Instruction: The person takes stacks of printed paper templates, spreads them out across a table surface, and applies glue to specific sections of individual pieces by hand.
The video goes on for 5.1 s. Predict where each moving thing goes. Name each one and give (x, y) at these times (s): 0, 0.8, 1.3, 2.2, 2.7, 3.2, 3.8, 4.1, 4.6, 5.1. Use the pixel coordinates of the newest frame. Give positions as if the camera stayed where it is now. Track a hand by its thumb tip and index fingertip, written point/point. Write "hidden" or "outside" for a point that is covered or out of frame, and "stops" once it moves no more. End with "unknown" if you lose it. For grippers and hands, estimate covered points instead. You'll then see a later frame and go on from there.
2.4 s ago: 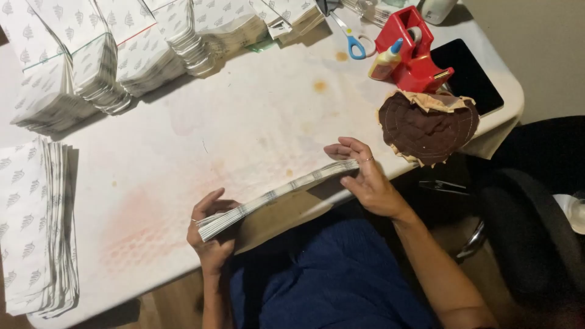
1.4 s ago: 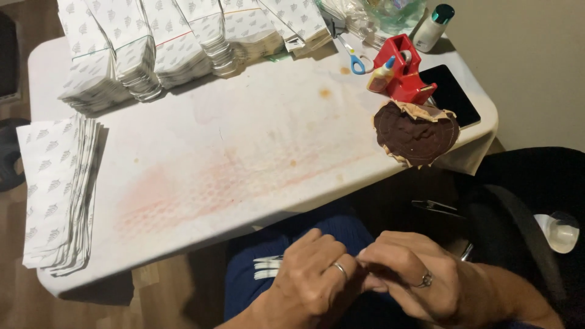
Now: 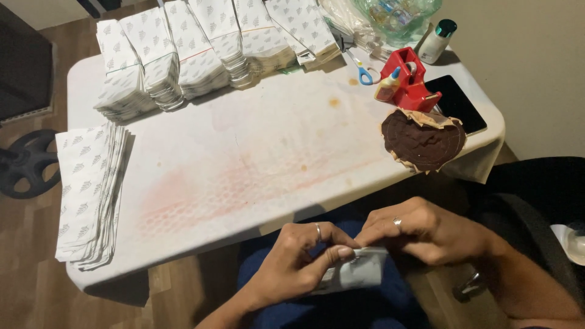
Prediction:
bundle of folded printed paper templates: (352, 270) (344, 261) (344, 256) (335, 241) (322, 225) (314, 92) (310, 24) (303, 37) (303, 37) hidden
tapered white printed paper template: hidden hidden hidden hidden hidden hidden (98, 176) (178, 161) (270, 138) (288, 123)
tapered white printed paper template: hidden hidden hidden hidden hidden hidden hidden hidden (260, 141) (272, 125)
left hand: (350, 249)/(356, 248) (345, 239)/(343, 236) (309, 253)/(346, 227) (322, 214)/(330, 201) (312, 213)/(305, 204) (108, 186)/(90, 205) (120, 228)/(102, 199) (213, 221)/(193, 188) (298, 204)/(269, 177) (301, 174)/(298, 158)
right hand: (388, 242)/(358, 253) (375, 239)/(353, 233) (360, 237)/(356, 233) (345, 219)/(345, 215) (344, 214)/(323, 201) unknown

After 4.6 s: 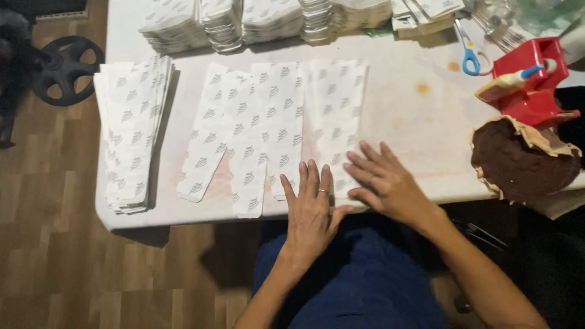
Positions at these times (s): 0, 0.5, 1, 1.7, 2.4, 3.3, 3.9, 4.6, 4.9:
tapered white printed paper template: (339, 123) (363, 112) (371, 114) (390, 118) (389, 116) (381, 112) (388, 117) stops
tapered white printed paper template: (325, 123) (345, 109) (352, 108) (367, 115) (366, 126) (335, 120) stops
left hand: (353, 208)/(326, 169) (364, 175)/(367, 156) (360, 154)/(362, 133) (374, 147)/(359, 131) (377, 152)/(360, 128) (385, 178)/(393, 171) (399, 197)/(395, 193) (395, 190)/(396, 185) (388, 192)/(396, 184)
right hand: (347, 191)/(343, 167) (385, 192)/(382, 170) (389, 200)/(391, 178) (423, 188)/(428, 188) (421, 180)/(434, 178) (403, 193)/(408, 178) (410, 195)/(413, 189) (411, 189)/(413, 188) (417, 189)/(409, 182)

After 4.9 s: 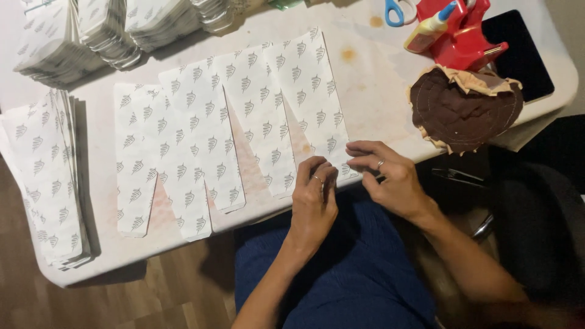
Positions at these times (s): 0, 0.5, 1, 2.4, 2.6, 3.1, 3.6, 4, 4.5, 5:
tapered white printed paper template: (311, 99) (349, 84) (373, 70) (375, 75) stops
tapered white printed paper template: (259, 115) (263, 109) (321, 93) (320, 95) (319, 96) (337, 91) stops
tapered white printed paper template: (203, 129) (203, 129) (203, 129) (203, 129) (203, 129) (203, 129) (204, 127) (264, 111) (290, 106) (283, 112)
left hand: (330, 179)/(335, 169) (289, 186)/(290, 157) (356, 163)/(346, 144) (339, 175)/(341, 161) (341, 175)/(345, 149) (362, 167)/(366, 141) (241, 177)/(245, 148) (280, 172)/(275, 142) (310, 185)/(307, 170) (322, 193)/(317, 185)
right hand: (357, 170)/(346, 165) (375, 161)/(369, 146) (397, 151)/(385, 138) (364, 162)/(361, 160) (387, 151)/(382, 140) (400, 149)/(396, 133) (383, 160)/(378, 144) (368, 164)/(360, 154) (324, 190)/(315, 173) (327, 189)/(326, 182)

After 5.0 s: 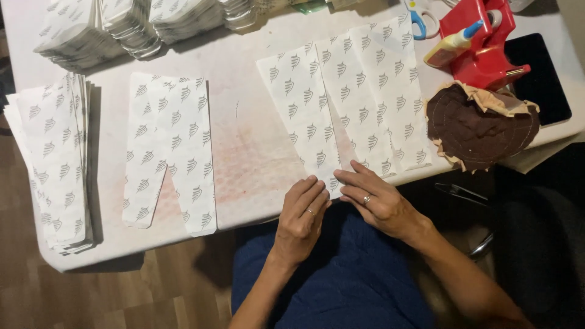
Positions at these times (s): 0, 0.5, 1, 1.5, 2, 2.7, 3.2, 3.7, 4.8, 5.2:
tapered white printed paper template: (301, 114) (300, 111) (299, 110) (316, 104) (325, 110) stops
tapered white printed paper template: (188, 149) (188, 149) (188, 149) (188, 149) (188, 149) (282, 115) (279, 116) (285, 116) (289, 120) (294, 120)
tapered white printed paper template: (145, 147) (145, 147) (145, 147) (145, 147) (145, 147) (145, 147) (145, 147) (145, 147) (152, 140) (256, 130)
left hand: (331, 199)/(327, 190) (328, 192)/(326, 189) (321, 193)/(324, 182) (332, 189)/(339, 166) (273, 184)/(271, 164) (301, 168)/(294, 137) (304, 200)/(301, 184) (309, 205)/(306, 200) (198, 188)/(147, 178) (264, 186)/(253, 165)
right hand: (337, 196)/(337, 189) (335, 189)/(341, 188) (341, 186)/(340, 185) (377, 171)/(375, 154) (360, 180)/(354, 166) (349, 185)/(341, 171) (318, 200)/(310, 188) (316, 201)/(318, 197) (321, 194)/(311, 188) (321, 194)/(309, 186)

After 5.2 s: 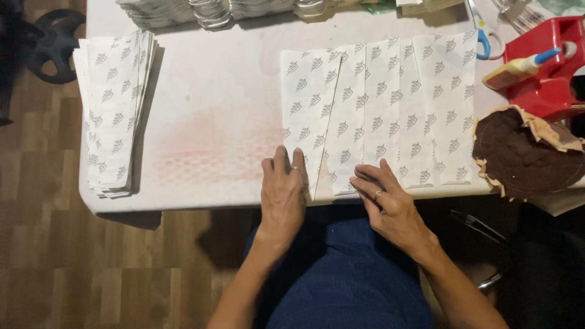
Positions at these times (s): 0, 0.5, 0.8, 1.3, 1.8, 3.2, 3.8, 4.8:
tapered white printed paper template: hidden hidden hidden hidden (115, 101) (270, 104) (266, 116) (269, 118)
left hand: (302, 173)/(296, 150) (318, 158)/(300, 143) (310, 173)/(305, 164) (311, 200)/(307, 194) (307, 192)/(306, 188) (294, 173)/(271, 146) (276, 184)/(270, 167) (270, 192)/(264, 189)
right hand: (358, 191)/(349, 180) (358, 191)/(346, 179) (356, 192)/(342, 178) (317, 199)/(318, 193) (319, 191)/(324, 192) (317, 194)/(315, 187) (310, 198)/(292, 186) (278, 194)/(284, 194)

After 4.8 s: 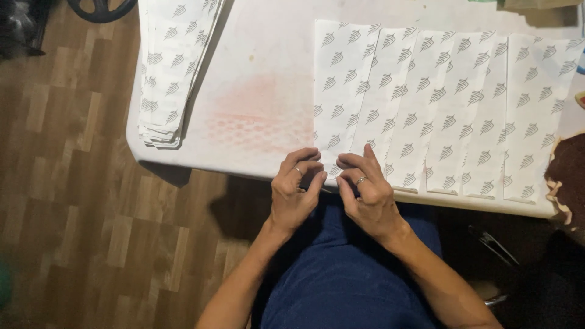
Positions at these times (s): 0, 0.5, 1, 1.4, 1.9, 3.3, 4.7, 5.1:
tapered white printed paper template: (174, 50) (174, 50) (173, 45) (295, 74) (299, 93) (296, 89) (296, 98) (296, 98)
tapered white printed paper template: hidden hidden hidden (167, 52) (167, 52) (167, 52) (265, 85) (264, 87)
left hand: (327, 172)/(321, 167) (270, 144)/(266, 133) (175, 108)/(178, 106) (299, 148)/(288, 125) (305, 182)/(286, 147) (265, 157)/(264, 149) (282, 163)/(259, 134) (251, 173)/(249, 157)
right hand: (335, 175)/(341, 177) (337, 178)/(338, 176) (338, 178)/(338, 175) (338, 177)/(336, 172) (332, 176)/(324, 166) (299, 172)/(299, 169) (300, 172)/(293, 172) (257, 178)/(257, 167)

